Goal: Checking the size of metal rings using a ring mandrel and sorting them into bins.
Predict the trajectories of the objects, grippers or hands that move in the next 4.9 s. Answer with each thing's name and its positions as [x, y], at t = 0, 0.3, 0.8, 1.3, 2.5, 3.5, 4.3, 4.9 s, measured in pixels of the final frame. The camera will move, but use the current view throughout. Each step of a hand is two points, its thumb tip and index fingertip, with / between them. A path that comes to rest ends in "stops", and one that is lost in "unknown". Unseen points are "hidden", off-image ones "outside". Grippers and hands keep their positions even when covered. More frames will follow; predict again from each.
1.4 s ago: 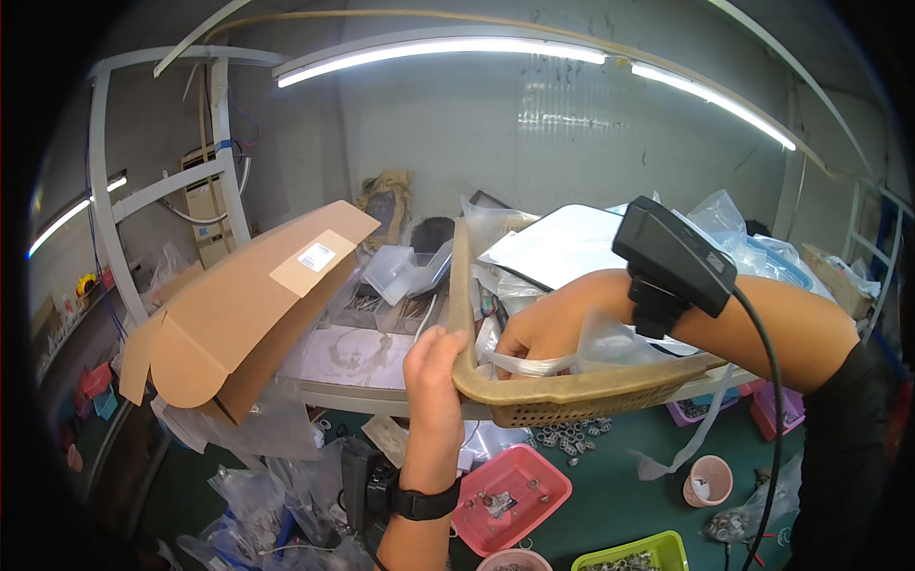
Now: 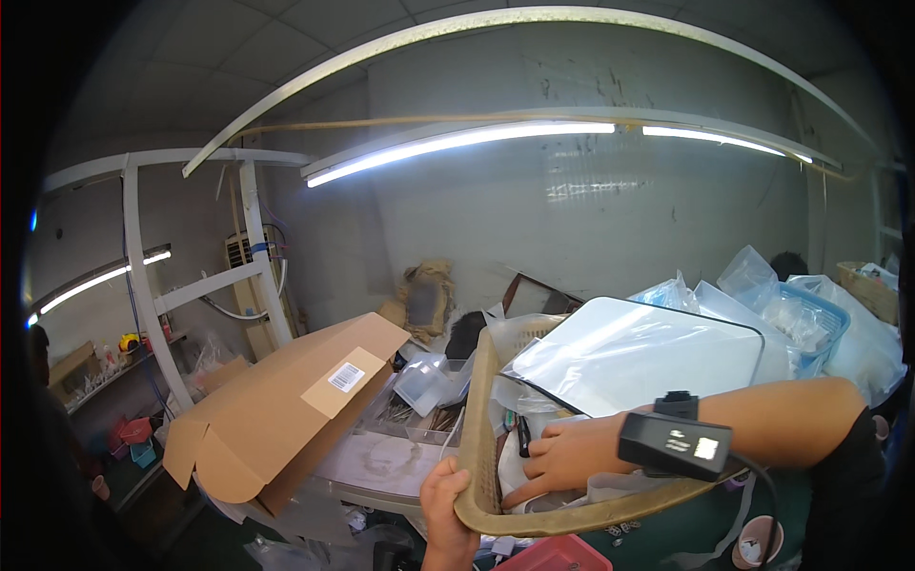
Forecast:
tan plastic basket: [579, 464] [579, 465] [579, 459] [591, 448] [583, 445] [571, 449] stops
bunch of plastic bags and white wrapping: [565, 464] [573, 459] [580, 456] [623, 432] [581, 420] hidden hidden hidden
left hand: [460, 470]/[472, 469] [454, 469]/[473, 459] [461, 462]/[477, 453] [468, 451]/[475, 462] [407, 499]/[416, 518] outside unknown
right hand: [553, 490]/[509, 499] [531, 504]/[508, 501] [537, 499]/[516, 498] [636, 412]/[614, 417] [677, 479]/[672, 459] outside outside outside

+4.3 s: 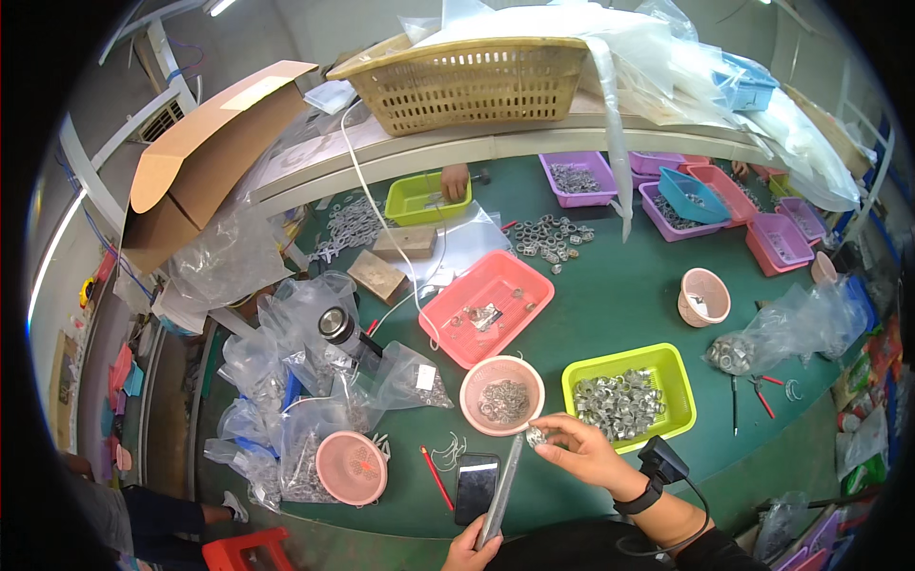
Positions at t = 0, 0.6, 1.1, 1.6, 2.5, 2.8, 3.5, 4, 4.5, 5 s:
steel ring mandrel: [502, 492] [533, 490] [534, 488] [552, 497] [563, 480] [575, 493] [573, 482] [472, 491] [510, 486] [503, 457]
silver metal ring: [536, 437] [546, 466] [545, 468] [611, 432] [578, 471] [587, 490] [591, 473] [589, 472] [587, 470] [565, 490]
left hand: [496, 536]/[488, 515] [535, 534]/[535, 520] [538, 521]/[540, 513] [543, 534]/[537, 521] [555, 523]/[542, 504] [566, 533]/[557, 515] [549, 523]/[544, 502] [473, 533]/[465, 511] [506, 527]/[495, 507] [542, 498]/[541, 493]
right hand: [542, 452]/[532, 427] [551, 475]/[545, 465] [547, 479]/[547, 467] [598, 446]/[592, 434] [556, 485]/[562, 478] [564, 500]/[568, 498] [567, 487]/[584, 484] [689, 417]/[697, 425] [601, 448]/[586, 469] [563, 509]/[558, 473]

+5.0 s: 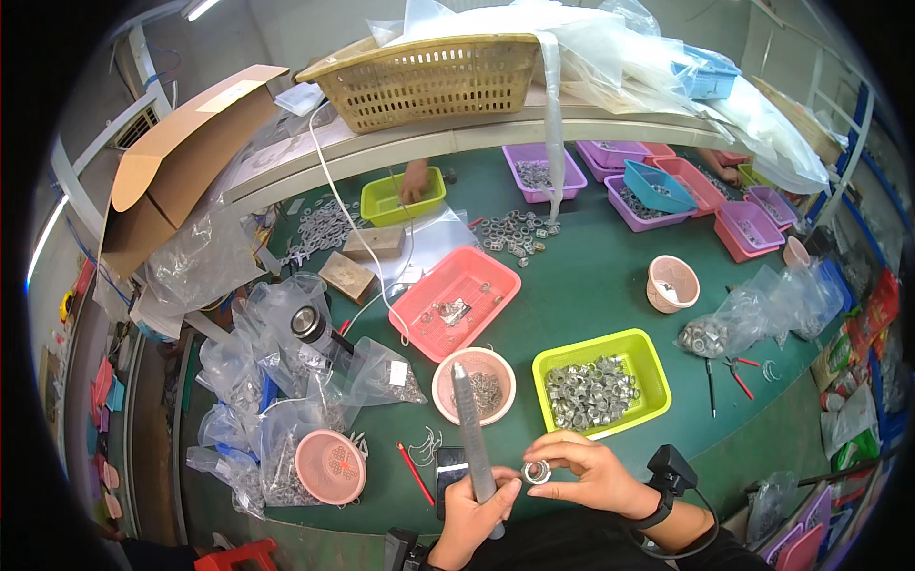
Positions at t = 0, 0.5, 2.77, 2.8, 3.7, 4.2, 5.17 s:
steel ring mandrel: [475, 445] [483, 451] [484, 463] [489, 463] [607, 466] [569, 472] [490, 459]
silver metal ring: [536, 471] [527, 483] [515, 477] stops
silver metal ring: hidden hidden hidden hidden [549, 474] [526, 471] [479, 472]
left hand: [516, 483]/[515, 478] [519, 492]/[525, 487] [501, 494]/[491, 481] [509, 493]/[500, 479] [543, 473]/[552, 464] [540, 472]/[534, 461] [483, 467]/[493, 452]
right hand: [537, 492]/[528, 456] [531, 496]/[521, 466] [535, 510]/[528, 494] [528, 511]/[522, 493] [644, 488]/[639, 483] [631, 482]/[623, 469] [565, 489]/[543, 469]

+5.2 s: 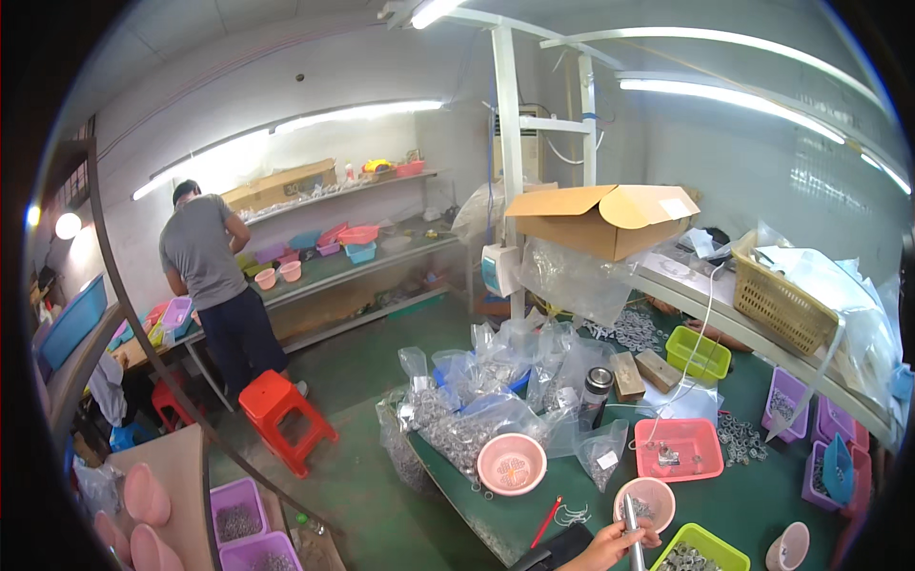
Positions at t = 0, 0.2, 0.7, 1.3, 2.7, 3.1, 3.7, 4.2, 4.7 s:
steel ring mandrel: [633, 535] [637, 543] [667, 556] outside outside outside outside outside outside
silver metal ring: [632, 531] [647, 537] [679, 549] hidden [691, 553] [667, 555] [658, 558] stops
metal cylinder mallet: hidden hidden hidden hidden outside outside [717, 554] [710, 563] outside
left hand: [640, 529]/[650, 527] [650, 520]/[650, 527] [684, 530]/[678, 546] outside outside outside outside outside outside
right hand: outside/[645, 569] outside/[632, 569] outside outside outside outside/[726, 570] outside/[715, 552] outside/[714, 556] outside

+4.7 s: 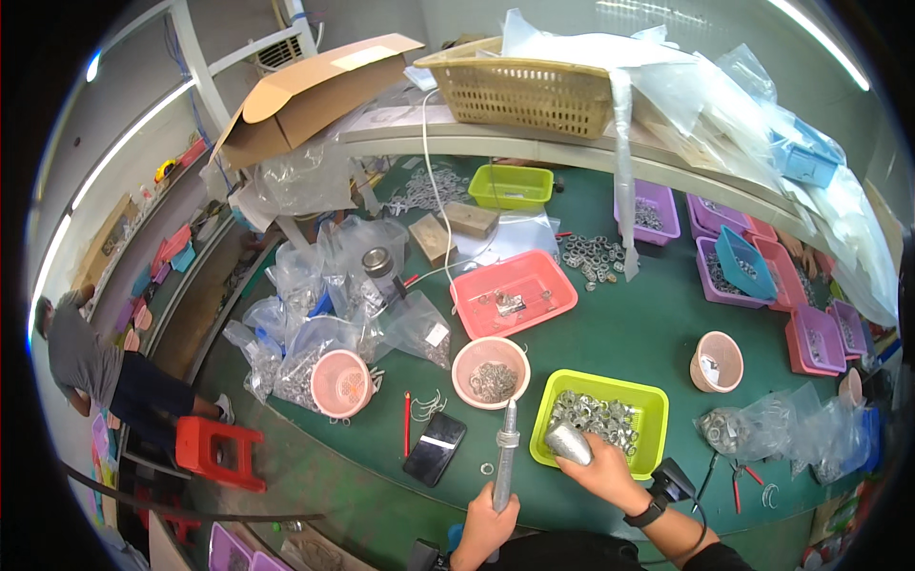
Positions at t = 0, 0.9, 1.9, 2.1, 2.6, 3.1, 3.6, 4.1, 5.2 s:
steel ring mandrel: [505, 468] [469, 475] [464, 476] [435, 465] [448, 469] [460, 472] [464, 472] [464, 461] [452, 454]
silver metal ring: [486, 468] [486, 468] [486, 468] [486, 468] [487, 459] [499, 438] [495, 436] [472, 455] [456, 448]
silver metal ring: [508, 438] [469, 461] [497, 448] [502, 446] stops
metal cylinder mallet: [569, 444] [540, 479] [551, 470] stops
left hand: [512, 489]/[503, 491] [483, 489]/[475, 495] [449, 502]/[440, 504] [429, 496]/[421, 497] [437, 496]/[428, 499] [442, 499]/[433, 498] [443, 498]/[434, 494] [452, 491]/[443, 491] [442, 479]/[435, 474]
right hand: [557, 463]/[576, 438] [537, 495]/[553, 474] [507, 425]/[503, 436] [496, 448]/[508, 442] [486, 468]/[490, 456] [504, 445]/[498, 429] [495, 449]/[498, 426] [484, 446]/[496, 419] [532, 486]/[557, 468]

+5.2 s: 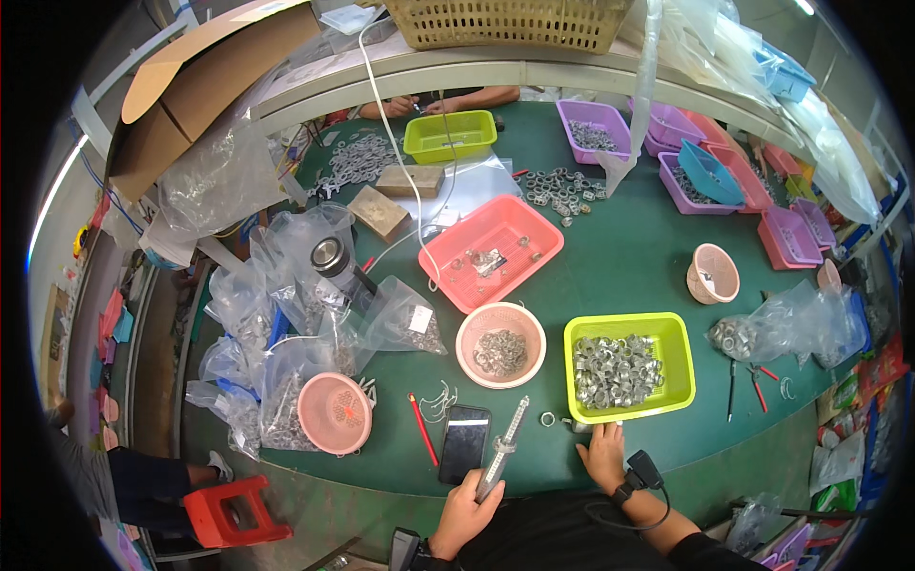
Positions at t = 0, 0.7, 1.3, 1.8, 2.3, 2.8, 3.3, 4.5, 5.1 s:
steel ring mandrel: [500, 453] [491, 444] [485, 450] [485, 442] [478, 443] [476, 446] [497, 454] [489, 455] [551, 448]
silver metal ring: [505, 445] [492, 431] [485, 425] [484, 421] [475, 416] [472, 416] [499, 426] [489, 430] [559, 441]
metal cylinder mallet: [590, 427] [581, 445] [569, 483] [560, 403] [562, 433] [586, 496] [530, 461] [548, 446] hidden
left hand: [503, 485]/[491, 480] [503, 476]/[495, 478] [503, 469]/[493, 479] [505, 466]/[495, 475] [495, 458]/[485, 470] [502, 465]/[491, 470] [511, 478]/[500, 476] [509, 479]/[498, 483] [551, 486]/[529, 485]
right hand: [578, 450]/[597, 424] [578, 447]/[580, 435] [544, 477]/[557, 432] [549, 427]/[565, 396] [547, 460]/[562, 415] [544, 489]/[554, 436] [539, 470]/[548, 430] [550, 464]/[563, 444] [543, 445]/[537, 446]

